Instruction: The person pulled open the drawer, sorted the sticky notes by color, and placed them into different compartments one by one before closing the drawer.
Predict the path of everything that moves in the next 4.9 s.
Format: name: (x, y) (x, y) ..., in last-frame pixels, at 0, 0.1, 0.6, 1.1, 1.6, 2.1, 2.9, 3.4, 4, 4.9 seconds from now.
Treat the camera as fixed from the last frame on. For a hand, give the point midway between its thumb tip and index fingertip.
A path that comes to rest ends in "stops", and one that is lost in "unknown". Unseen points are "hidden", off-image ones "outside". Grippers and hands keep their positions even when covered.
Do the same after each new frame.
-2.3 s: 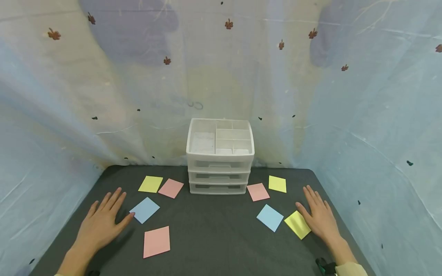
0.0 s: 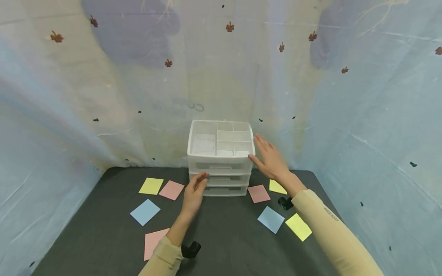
clear plastic drawer: (220, 165) (220, 165) (220, 165) (219, 166) (219, 166) (219, 166) (221, 175) (221, 181) (221, 186) (222, 187)
left hand: (203, 177) (207, 176) (217, 172) (217, 169) (217, 168) (218, 170) (218, 180) (217, 188) (218, 197) (217, 199)

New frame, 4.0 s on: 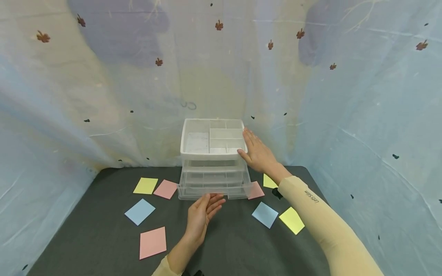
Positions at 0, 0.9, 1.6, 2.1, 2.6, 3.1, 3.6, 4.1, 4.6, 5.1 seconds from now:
pink sticky note pad: (153, 242) (153, 242) (153, 242) (153, 242) (153, 242) (155, 243) (155, 243) (154, 242) (153, 240) (151, 232)
left hand: (211, 194) (210, 196) (190, 206) (160, 216) (145, 229) (150, 239) (150, 243) (148, 242) (146, 233) (143, 224)

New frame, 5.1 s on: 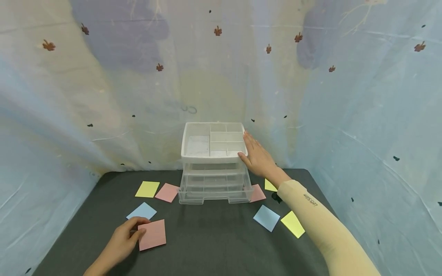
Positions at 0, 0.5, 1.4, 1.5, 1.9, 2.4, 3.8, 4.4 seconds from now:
pink sticky note pad: (152, 235) (155, 214) (160, 180) (162, 178) (170, 169) (191, 162) (236, 175) (238, 182)
left hand: (144, 227) (144, 208) (144, 176) (145, 173) (155, 164) (177, 156) (230, 168) (232, 175)

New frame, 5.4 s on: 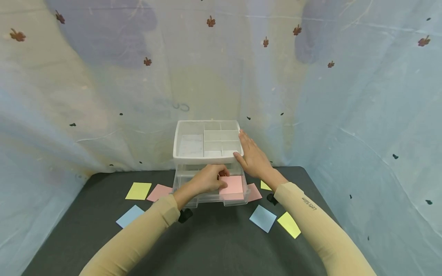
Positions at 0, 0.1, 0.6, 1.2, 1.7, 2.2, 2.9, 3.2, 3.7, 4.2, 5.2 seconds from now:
left hand: (226, 182) (226, 184) (225, 185) (225, 183) (217, 177) (200, 170) (163, 168) (154, 173) (148, 179) (152, 181) (157, 188)

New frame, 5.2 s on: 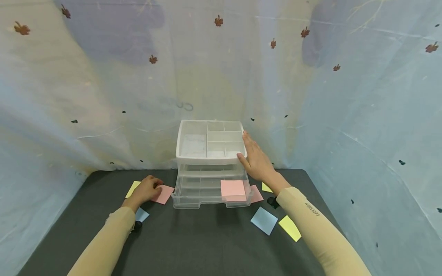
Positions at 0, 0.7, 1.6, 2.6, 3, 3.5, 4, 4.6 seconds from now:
pink sticky note pad: (162, 194) (161, 196) (159, 197) (154, 196) (150, 185) (149, 169) (159, 163) (189, 167)
left hand: (158, 187) (158, 191) (154, 190) (146, 187) (138, 179) (132, 168) (141, 161) (173, 165)

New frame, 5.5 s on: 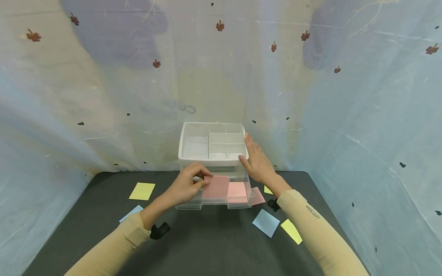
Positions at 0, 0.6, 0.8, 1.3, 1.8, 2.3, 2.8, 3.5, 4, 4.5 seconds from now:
left hand: (208, 181) (207, 184) (207, 185) (208, 188) (209, 190) (209, 184) (196, 159) (184, 147) stops

